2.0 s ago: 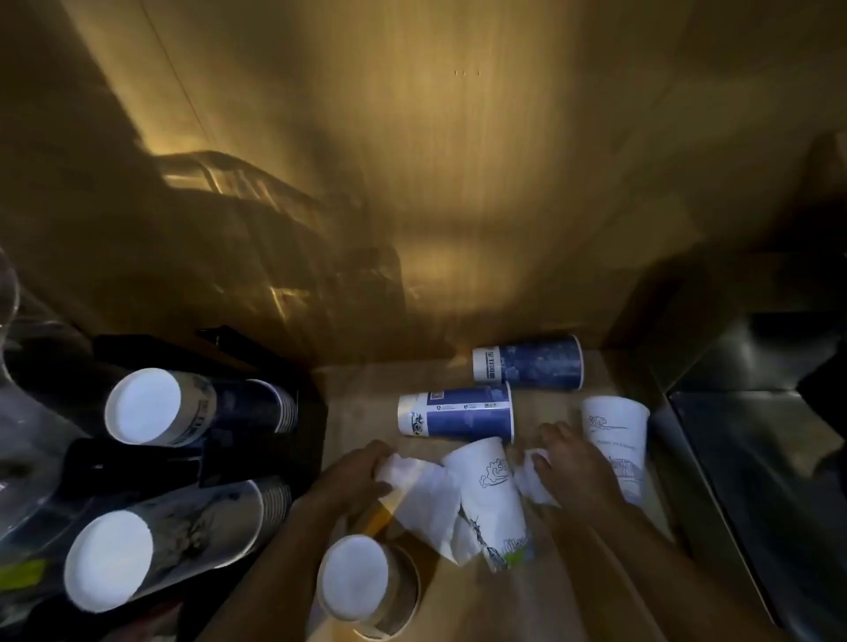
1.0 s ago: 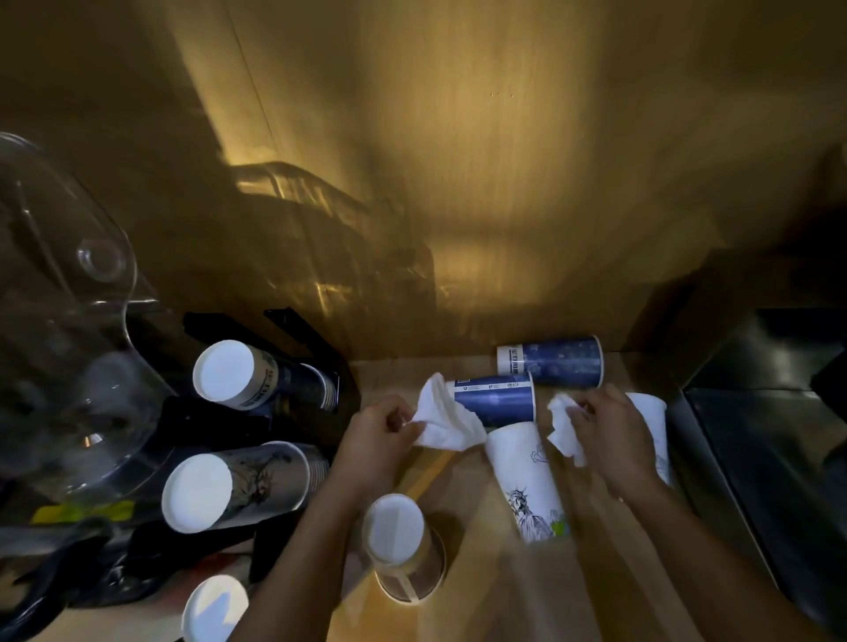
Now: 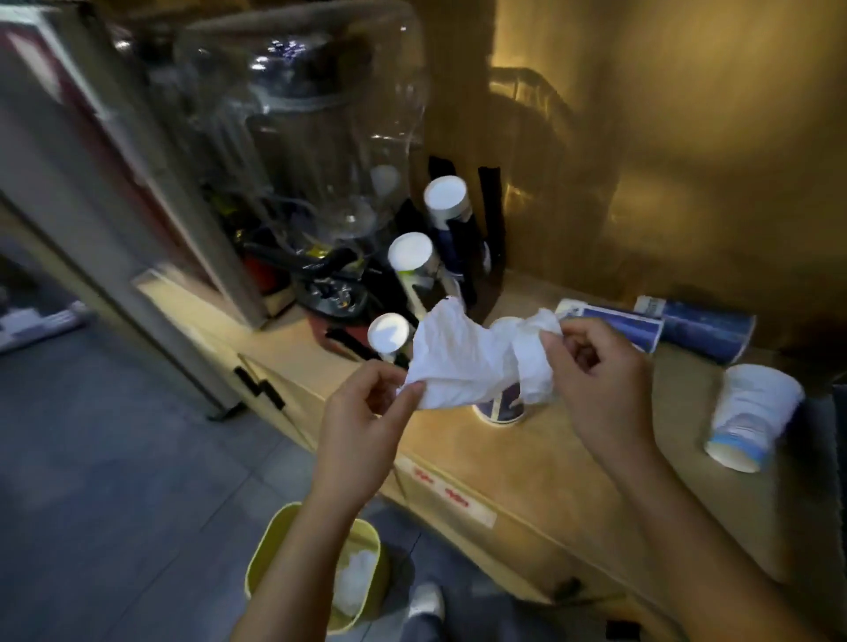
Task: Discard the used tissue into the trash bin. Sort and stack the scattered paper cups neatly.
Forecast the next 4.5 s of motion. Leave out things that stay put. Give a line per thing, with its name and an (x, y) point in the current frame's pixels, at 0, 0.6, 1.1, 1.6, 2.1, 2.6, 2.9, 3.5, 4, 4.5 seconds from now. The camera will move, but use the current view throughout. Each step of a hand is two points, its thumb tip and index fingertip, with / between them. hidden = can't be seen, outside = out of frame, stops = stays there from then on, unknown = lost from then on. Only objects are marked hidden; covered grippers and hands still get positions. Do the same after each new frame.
large white tissue: (457, 357) (201, 496) (247, 551) (300, 593) (316, 570) (316, 570) (316, 570) hidden hidden hidden
small crumpled white tissue: (535, 355) (293, 445) (302, 500) (345, 555) (350, 563) (350, 563) (350, 563) hidden hidden hidden
left hand: (420, 382)/(416, 394) (170, 538)/(166, 548) (216, 573)/(219, 569) (277, 578)/(282, 572) (304, 576)/(298, 564) (214, 442)/(214, 431) (194, 345)/(201, 332) (483, 268)/(486, 250) (669, 297)/(671, 287) (645, 372)/(606, 330)
right hand: (543, 333)/(543, 334) (260, 435)/(261, 433) (282, 496)/(275, 488) (331, 547)/(330, 547) (331, 569)/(329, 551) (239, 435)/(251, 417) (221, 343)/(234, 321) (526, 273)/(539, 246) (742, 297)/(749, 291) (740, 391)/(782, 390)

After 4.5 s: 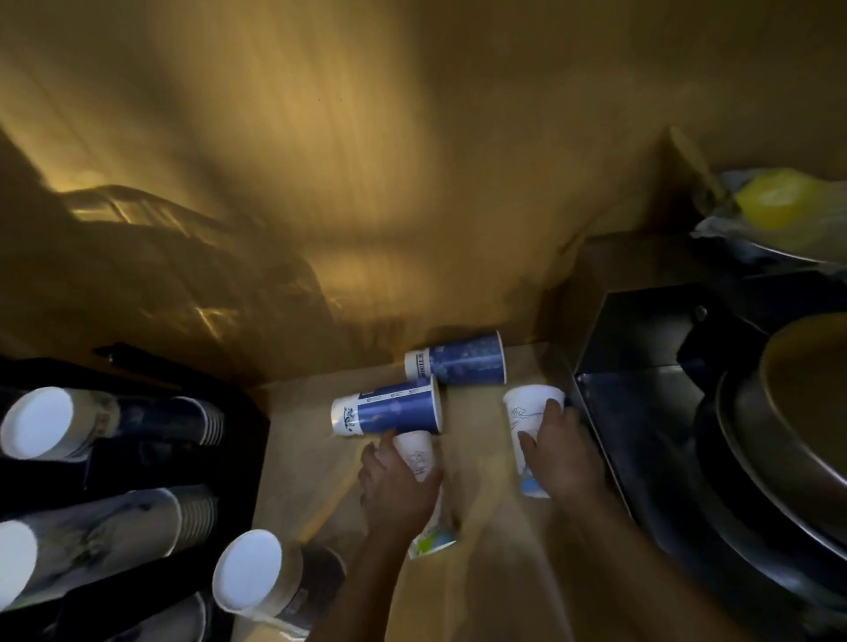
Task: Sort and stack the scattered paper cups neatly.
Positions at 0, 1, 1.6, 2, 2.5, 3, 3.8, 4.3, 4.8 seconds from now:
white paper cup with statue print: (425, 492) (419, 464) (440, 490) (432, 471) (445, 479) (458, 512) hidden hidden hidden
white paper cup with dome print: (532, 437) (514, 423) (514, 426) (524, 401) (468, 407) (458, 475) (465, 483) stops
blue paper cup with white stripe: (388, 409) (388, 409) (388, 409) (388, 409) (388, 409) (388, 409) (394, 414) (399, 429) (381, 409)
blue paper cup: (457, 361) (457, 361) (457, 361) (457, 361) (457, 361) (457, 361) (447, 355) (480, 376) (481, 348)
left hand: (439, 463)/(385, 430) (428, 490)/(392, 449) (453, 474)/(439, 423) (461, 468)/(417, 423) (472, 470)/(439, 418) (483, 515)/(452, 456) (391, 408)/(372, 378) (409, 431)/(385, 388) (388, 381)/(405, 394)
right hand: (521, 430)/(548, 406) (512, 457)/(546, 414) (521, 435)/(556, 395) (521, 405)/(566, 354) (463, 405)/(497, 346) (438, 493)/(446, 425) (436, 367)/(436, 345) (474, 387)/(468, 350) (462, 362)/(481, 326)

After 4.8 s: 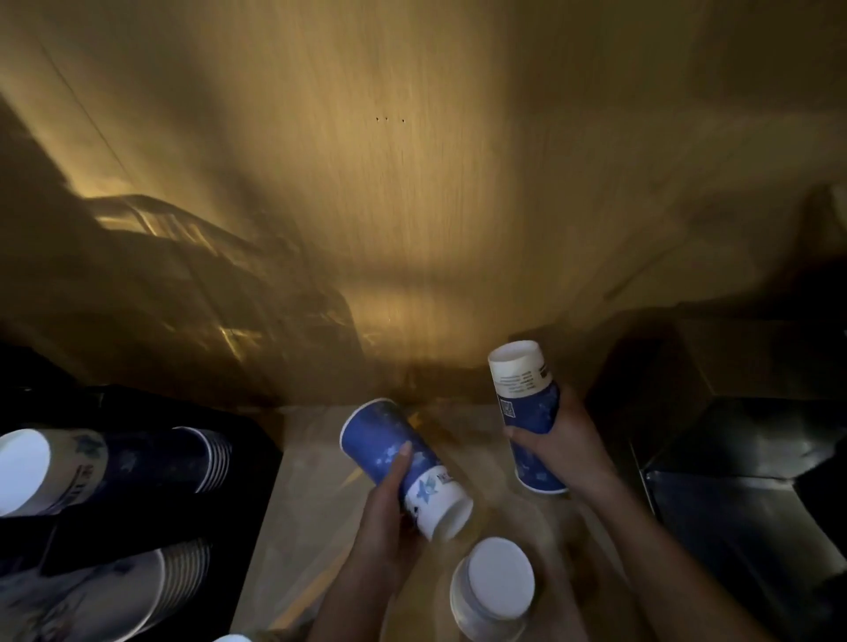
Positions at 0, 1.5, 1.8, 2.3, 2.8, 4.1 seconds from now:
blue paper cup with white stripe: (404, 467) (419, 517) (429, 508) hidden hidden hidden
blue paper cup: (529, 416) (405, 476) (418, 465) (418, 493) stops
stack of blue paper cups: (236, 638) (236, 638) (236, 638) (236, 638) outside outside
left hand: (416, 445)/(434, 461) (391, 440)/(392, 423) (403, 429)/(415, 418) (337, 394)/(336, 383) (228, 591)/(248, 620) outside/(254, 592)
right hand: (505, 430)/(532, 390) (399, 468)/(401, 419) (415, 452)/(419, 415) (376, 409)/(385, 367) (280, 628)/(311, 635) outside

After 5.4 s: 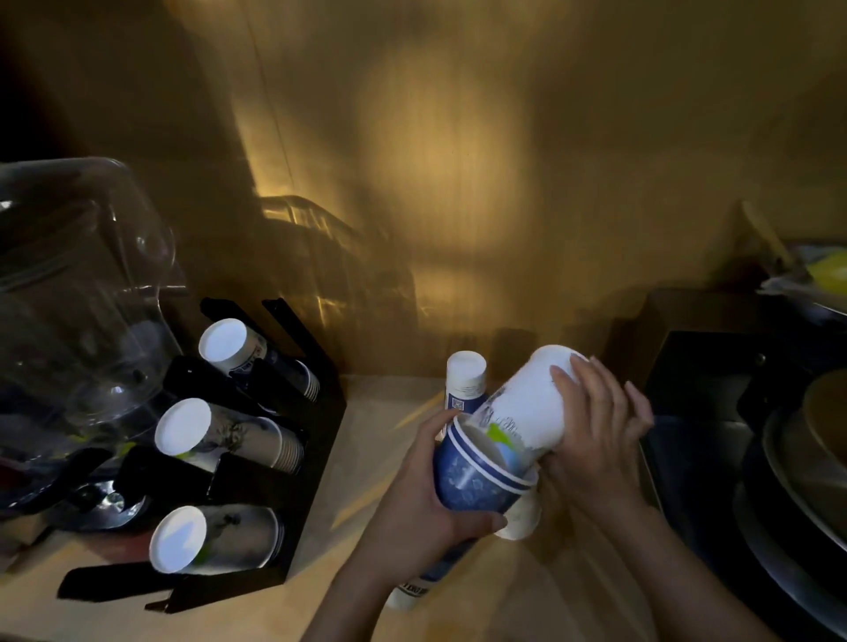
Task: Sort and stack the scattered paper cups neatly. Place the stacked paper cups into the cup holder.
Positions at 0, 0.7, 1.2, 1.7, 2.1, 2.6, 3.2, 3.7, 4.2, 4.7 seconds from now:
stack of blue paper cups: (458, 506) (442, 530) (451, 510) (436, 517) (440, 535) (423, 540) (368, 437) (264, 355) (217, 266) (235, 340)
white paper cup with blue base: (532, 408) (510, 486) stops
left hand: (506, 521)/(466, 408) (482, 527)/(432, 442) (498, 521)/(456, 433) (478, 513)/(441, 427) (479, 519)/(435, 435) (453, 483)/(401, 414) (329, 515)/(320, 435) (223, 414)/(240, 392) (83, 270)/(175, 287) (209, 328)/(207, 310)
right hand: (538, 432)/(559, 365) (502, 456)/(549, 405) (472, 473)/(472, 468) (481, 437)/(476, 451) (472, 449)/(468, 460) (427, 451)/(439, 468) (363, 449)/(354, 432) (241, 434)/(276, 386) (200, 346)/(252, 277) (205, 353)/(228, 316)

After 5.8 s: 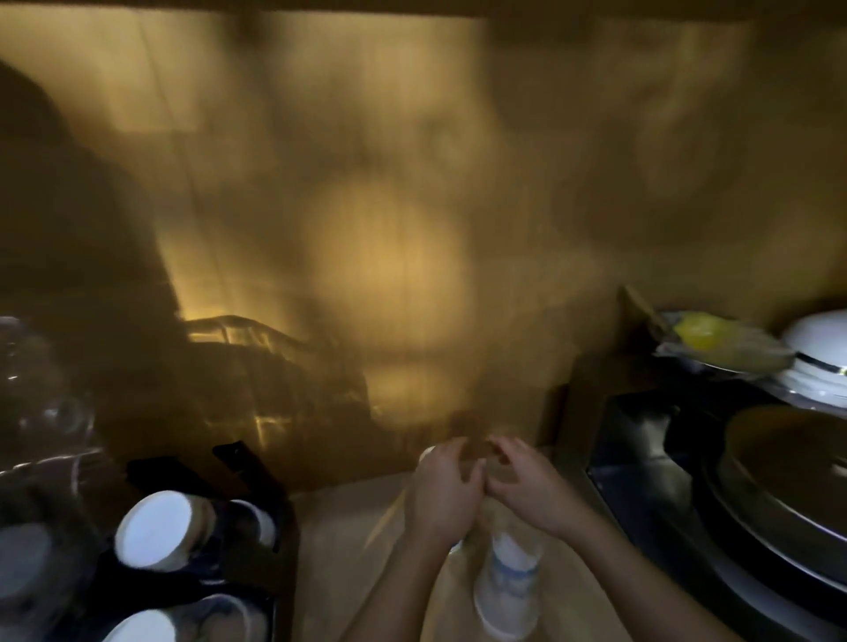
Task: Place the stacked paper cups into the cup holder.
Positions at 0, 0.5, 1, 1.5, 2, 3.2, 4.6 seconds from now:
blue paper cup: (434, 492) (434, 492) (434, 492) (434, 492) (434, 492) (434, 492) (455, 521)
white paper cup with blue base: (508, 582) (509, 576) (467, 584) (360, 520) (201, 497) (191, 635) outside
left hand: (480, 457)/(466, 435) (491, 549)/(498, 557) outside (331, 535)/(360, 536) (108, 560)/(158, 537) (171, 595)/(150, 554) (458, 540)/(453, 532)
right hand: (475, 476)/(477, 436) (489, 584)/(489, 511) (444, 591)/(456, 500) (336, 533)/(370, 428) (138, 524)/(186, 386) (178, 623)/(145, 560) (442, 531)/(446, 477)

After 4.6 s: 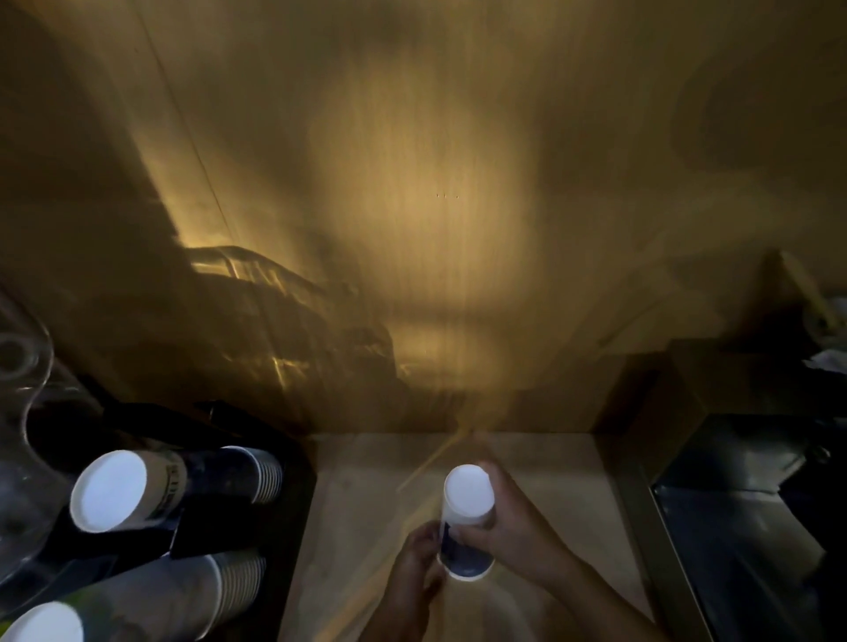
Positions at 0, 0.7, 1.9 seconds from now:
blue paper cup: (467, 522) (299, 491) (78, 503)
left hand: (466, 544)/(465, 528) (296, 507)/(324, 497) (107, 503)/(79, 438)
right hand: (448, 533)/(466, 465) (282, 509)/(301, 390) (137, 508)/(145, 434)

